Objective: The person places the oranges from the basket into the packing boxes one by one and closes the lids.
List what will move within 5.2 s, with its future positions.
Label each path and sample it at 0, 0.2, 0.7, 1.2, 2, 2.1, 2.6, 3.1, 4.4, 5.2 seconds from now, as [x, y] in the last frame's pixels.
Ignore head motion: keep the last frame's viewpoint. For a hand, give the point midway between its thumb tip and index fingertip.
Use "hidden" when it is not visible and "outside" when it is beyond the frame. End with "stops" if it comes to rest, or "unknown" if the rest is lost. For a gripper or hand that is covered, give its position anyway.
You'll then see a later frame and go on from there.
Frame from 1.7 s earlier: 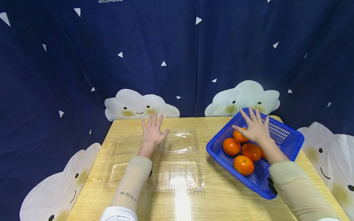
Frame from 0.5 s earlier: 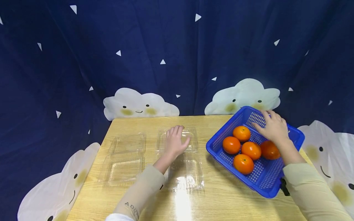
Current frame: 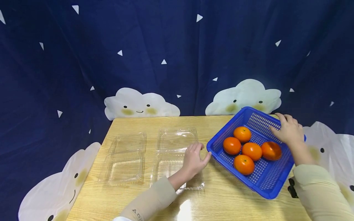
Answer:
left hand: [208, 151] [212, 156] [220, 166] [227, 171] [232, 171] [232, 171] [232, 171] [231, 170] [226, 161] [223, 157]
right hand: [274, 119] [279, 122] [287, 129] [292, 132] [294, 135] [295, 136] [295, 136] [295, 137] [299, 148] [304, 152]

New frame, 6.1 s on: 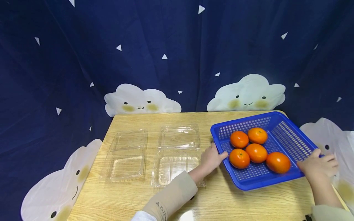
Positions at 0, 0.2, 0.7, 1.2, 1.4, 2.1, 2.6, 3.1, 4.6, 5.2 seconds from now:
left hand: [223, 150] [222, 149] [221, 147] [221, 146] [221, 146] [220, 145] [220, 145] [220, 143] [218, 141] [209, 145]
right hand: [310, 157] [310, 158] [313, 163] [319, 156] [317, 150] [307, 142] [307, 142] [308, 144] [310, 148] [313, 146]

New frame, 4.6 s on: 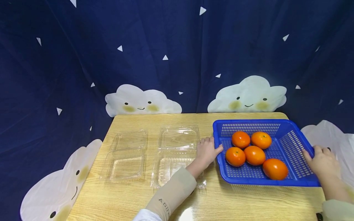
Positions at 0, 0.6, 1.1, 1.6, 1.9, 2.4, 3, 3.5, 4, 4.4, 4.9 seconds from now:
left hand: [219, 142] [209, 146] [191, 150] [172, 153] [165, 156] [159, 160] [157, 165] stops
right hand: [311, 150] [314, 148] [293, 141] [267, 139] [254, 140] [239, 146] [231, 153] [231, 156] [231, 156] [231, 156] [232, 151]

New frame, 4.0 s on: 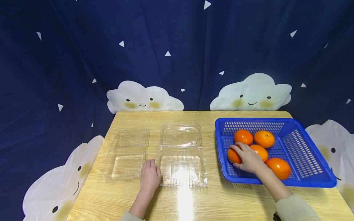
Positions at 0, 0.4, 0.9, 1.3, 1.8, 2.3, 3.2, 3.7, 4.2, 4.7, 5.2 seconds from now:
orange: [236, 155] [236, 155] [238, 150] [237, 143] [227, 137] [207, 139] [183, 151] [177, 155] [172, 157] [170, 158] [169, 158]
right hand: [233, 155] [233, 155] [235, 150] [234, 143] [225, 137] [204, 140] [180, 152] [174, 157] [170, 159] [167, 160] [165, 160]

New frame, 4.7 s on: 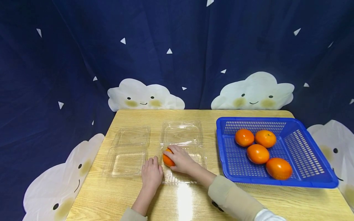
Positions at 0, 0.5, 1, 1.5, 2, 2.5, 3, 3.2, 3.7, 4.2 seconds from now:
right hand: [168, 159] [166, 159] [166, 159] [167, 159] [172, 153] [189, 143] [217, 137] [227, 137] [244, 142] [252, 147]

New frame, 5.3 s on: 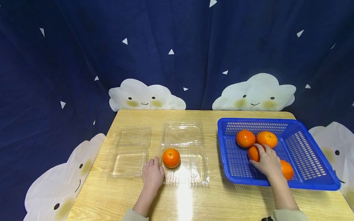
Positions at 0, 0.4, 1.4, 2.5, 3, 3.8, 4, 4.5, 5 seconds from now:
orange: [258, 154] [257, 154] [254, 153] [243, 149] [238, 146] [223, 146] [219, 147] [207, 155] [199, 160]
right hand: [254, 153] [254, 155] [252, 153] [242, 147] [237, 146] [223, 147] [218, 148] [205, 156] [197, 161]

